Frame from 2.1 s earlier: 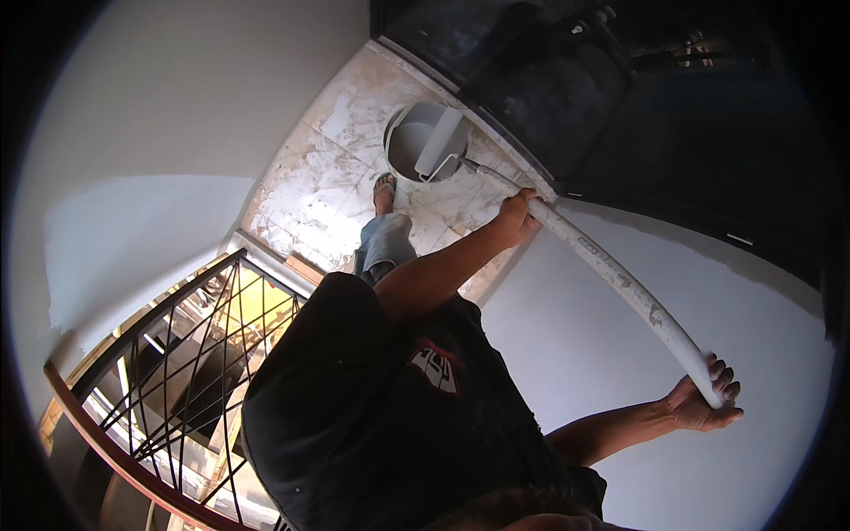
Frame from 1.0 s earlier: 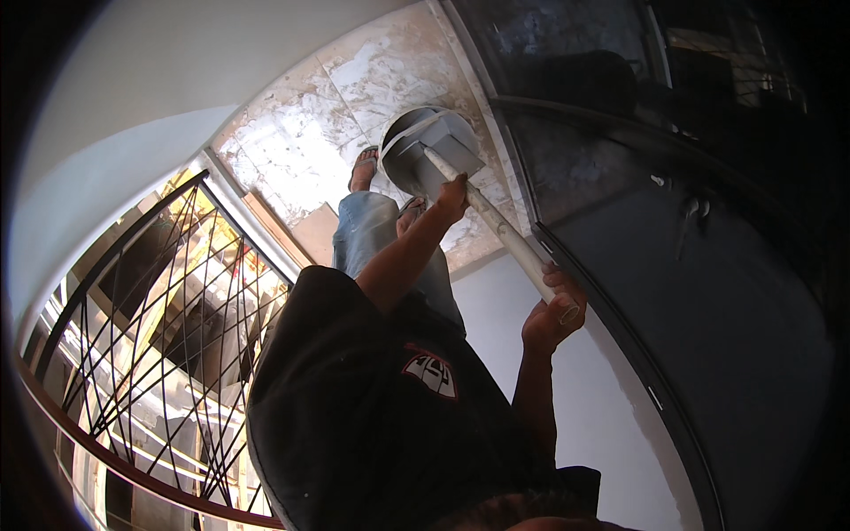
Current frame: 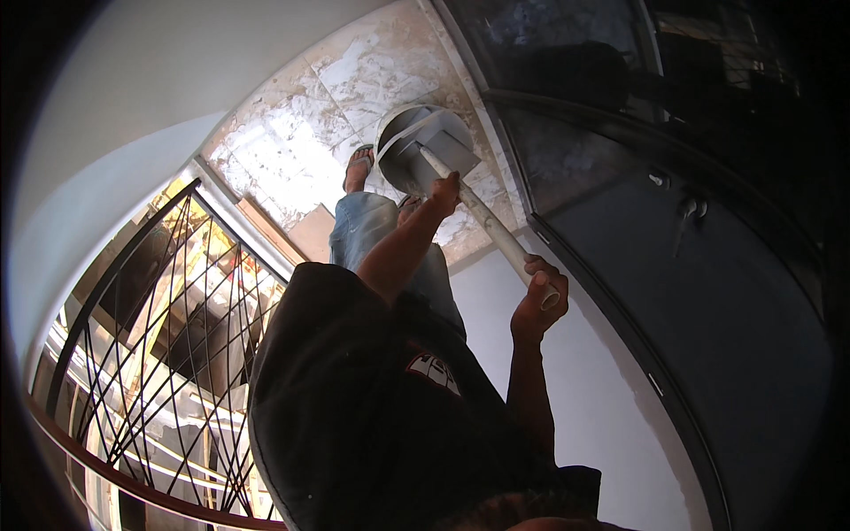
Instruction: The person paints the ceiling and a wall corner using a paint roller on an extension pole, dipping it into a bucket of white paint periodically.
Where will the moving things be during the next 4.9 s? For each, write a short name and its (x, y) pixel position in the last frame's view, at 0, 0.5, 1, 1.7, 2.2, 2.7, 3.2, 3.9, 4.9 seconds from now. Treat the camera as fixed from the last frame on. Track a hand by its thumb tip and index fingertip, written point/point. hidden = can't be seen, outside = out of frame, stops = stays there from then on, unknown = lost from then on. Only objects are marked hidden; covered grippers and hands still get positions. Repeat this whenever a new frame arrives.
paint roller on white extension pole: (471, 200) (490, 220) (506, 234) (512, 241) (490, 217) (508, 235) (496, 219) (472, 190) (503, 322)
left hand: (456, 170)/(460, 181) (486, 193)/(487, 205) (493, 199)/(496, 211) (502, 209)/(504, 221) (482, 190)/(487, 199) (494, 195)/(499, 204) (485, 186)/(489, 193) (468, 165)/(474, 170) (516, 244)/(519, 246)
right hand: (540, 275)/(539, 270) (597, 312)/(587, 317) (617, 339)/(606, 346) (630, 367)/(616, 374) (592, 313)/(583, 325) (633, 346)/(617, 357) (614, 306)/(600, 321) (553, 226)/(547, 243) outside

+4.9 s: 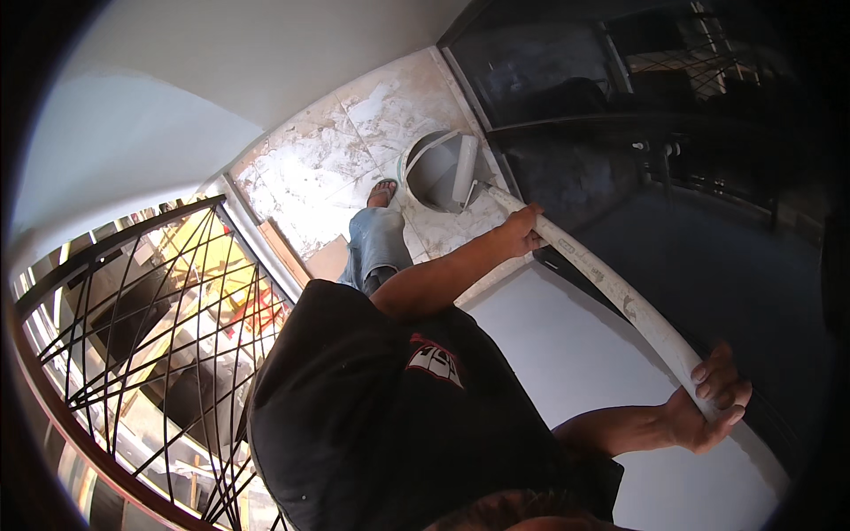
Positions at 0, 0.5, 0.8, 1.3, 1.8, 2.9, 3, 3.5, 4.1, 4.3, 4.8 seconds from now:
paint roller on white extension pole: (554, 235) (558, 300) (459, 255) (357, 239) (340, 219) (309, 225) (308, 219) (304, 214) (304, 222) (304, 227) (297, 250)
left hand: (543, 209)/(545, 213) (563, 267)/(562, 269) (458, 217)/(461, 222) (363, 219)/(366, 222) (367, 262)/(376, 253) (386, 292)/(374, 284) (384, 284)/(371, 276) (378, 286)/(366, 276) (385, 303)/(369, 290) (389, 316)/(373, 303) (399, 355)/(380, 338)
right hand: (736, 420)/(717, 404) (635, 504)/(633, 491) (565, 434)/(569, 394) (408, 315)/(409, 302) (362, 252)/(364, 244) (309, 227)/(314, 226) (309, 222)/(314, 221) (306, 219)/(311, 218) (308, 226)/(312, 224) (308, 234)/(312, 232) (302, 258)/(308, 251)

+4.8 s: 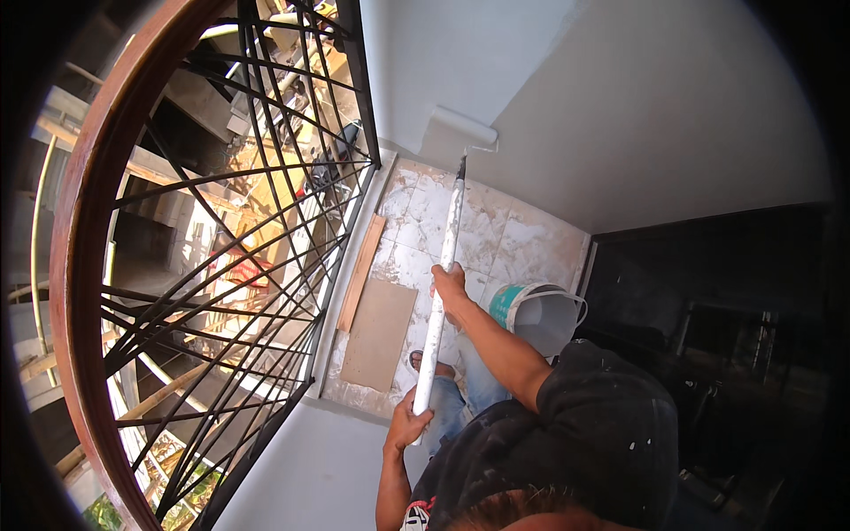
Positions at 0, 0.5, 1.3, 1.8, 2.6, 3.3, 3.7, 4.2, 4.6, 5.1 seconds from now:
paint roller on white extension pole: (446, 258) (447, 262) (460, 260) (448, 294) (439, 259) (440, 247) (434, 245) (444, 246) (452, 250) (455, 246)
left hand: (433, 412)/(425, 385) (416, 430)/(412, 403) (407, 438)/(408, 416) (405, 440)/(407, 414) (408, 435)/(401, 407) (439, 376)/(429, 356) (437, 352)/(429, 338) (449, 387)/(436, 373) (458, 367)/(446, 360) (457, 360)/(445, 350)
right hand: (434, 267)/(440, 268) (432, 275)/(439, 273) (437, 277)/(447, 274) (435, 270)/(444, 271) (429, 245)/(431, 252) (429, 242)/(430, 249) (422, 239)/(424, 244) (430, 258)/(436, 252) (440, 257)/(442, 258) (443, 251)/(443, 255)

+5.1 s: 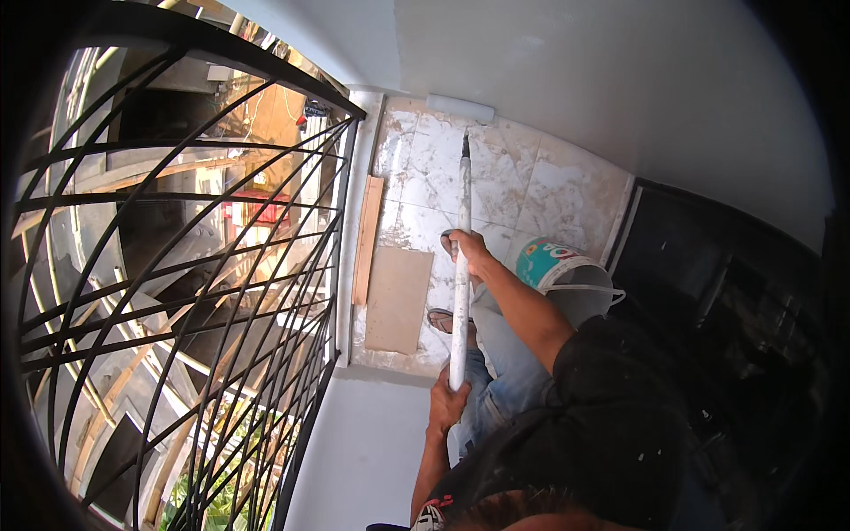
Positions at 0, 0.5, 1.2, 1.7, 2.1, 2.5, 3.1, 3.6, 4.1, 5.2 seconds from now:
paint roller on white extension pole: (464, 232) (464, 234) (471, 272) (465, 317) (455, 353) (445, 374) (423, 347) (380, 398) (343, 401) (276, 437)
left hand: (466, 383)/(456, 365) (465, 382)/(454, 364) (450, 448)/(441, 426) (438, 458)/(431, 438) (428, 459)/(421, 438) (415, 460)/(407, 439) (410, 470)/(402, 450) (387, 481)/(378, 459) (377, 477)/(367, 454) (349, 489)/(339, 466)
right hand: (451, 234)/(451, 239) (450, 234)/(451, 239) (450, 291)/(453, 287) (441, 334)/(448, 326) (422, 381)/(436, 363) (404, 405)/(421, 384) (395, 361)/(405, 347) (343, 410)/(361, 389) (305, 411)/(324, 387) (230, 432)/(257, 409)

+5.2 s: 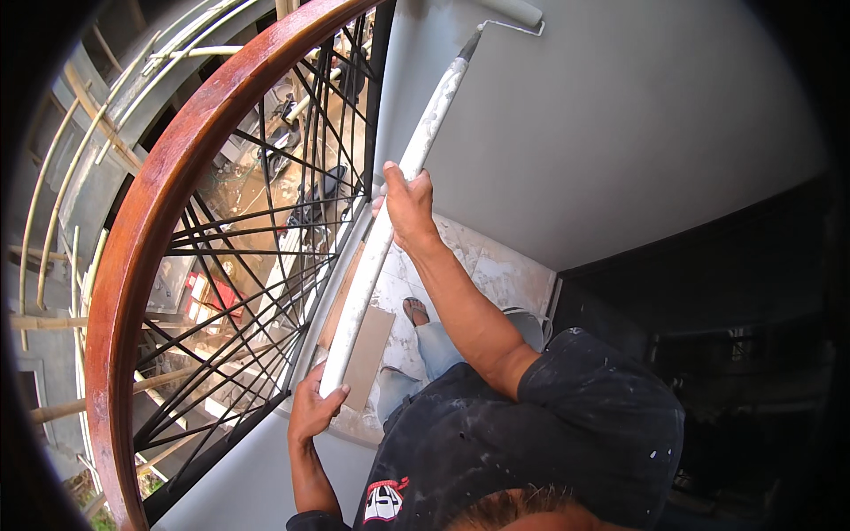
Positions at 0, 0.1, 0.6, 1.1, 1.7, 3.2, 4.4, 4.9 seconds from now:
paint roller on white extension pole: (400, 186) (396, 200) (388, 193) (390, 191) (380, 223) (400, 207) (405, 209) (409, 209)
left hand: (346, 388)/(340, 363) (344, 395)/(339, 369) (332, 395)/(327, 366) (333, 396)/(327, 365) (329, 412)/(320, 383) (384, 302)/(367, 300) (410, 266)/(395, 269) (416, 274)/(398, 278)
right hand: (389, 162)/(395, 174) (386, 177)/(390, 186) (384, 156)/(389, 167) (395, 134)/(397, 147) (380, 182)/(381, 193) (387, 208)/(386, 216) (393, 219)/(392, 224) (395, 219)/(396, 224)

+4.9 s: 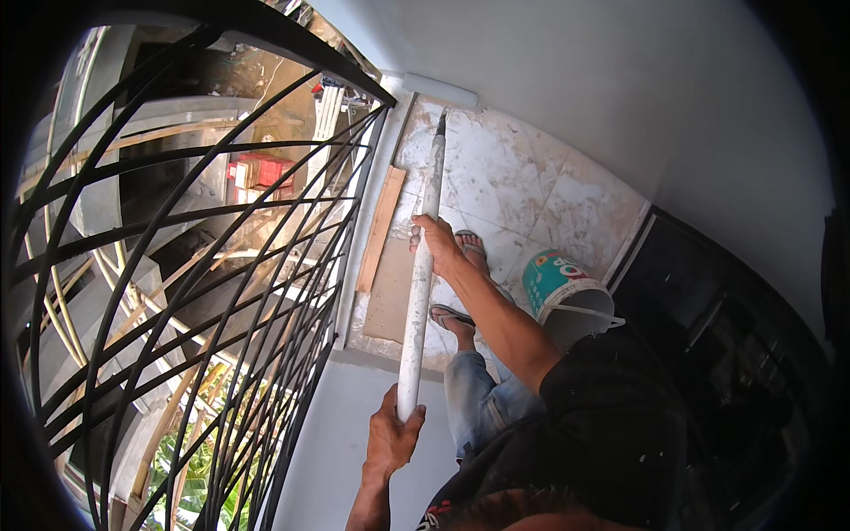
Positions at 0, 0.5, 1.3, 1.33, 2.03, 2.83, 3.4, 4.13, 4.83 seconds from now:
paint roller on white extension pole: (429, 216) (430, 218) (466, 218) (467, 218) (488, 235) (497, 268) (493, 347) (488, 425) (521, 410)
left hand: (420, 411)/(403, 391) (427, 397)/(412, 379) (467, 391)/(450, 376) (466, 395)/(450, 379) (482, 397)/(466, 381) (467, 434)/(455, 414) (433, 469)/(426, 450) (421, 479)/(415, 462) (436, 486)/(429, 472)
right hand: (412, 218)/(414, 222) (414, 219)/(416, 222) (448, 221)/(450, 225) (449, 224)/(451, 228) (471, 236)/(472, 239) (477, 273)/(481, 267) (464, 366)/(467, 355) (453, 462)/(462, 444) (484, 441)/(487, 432)

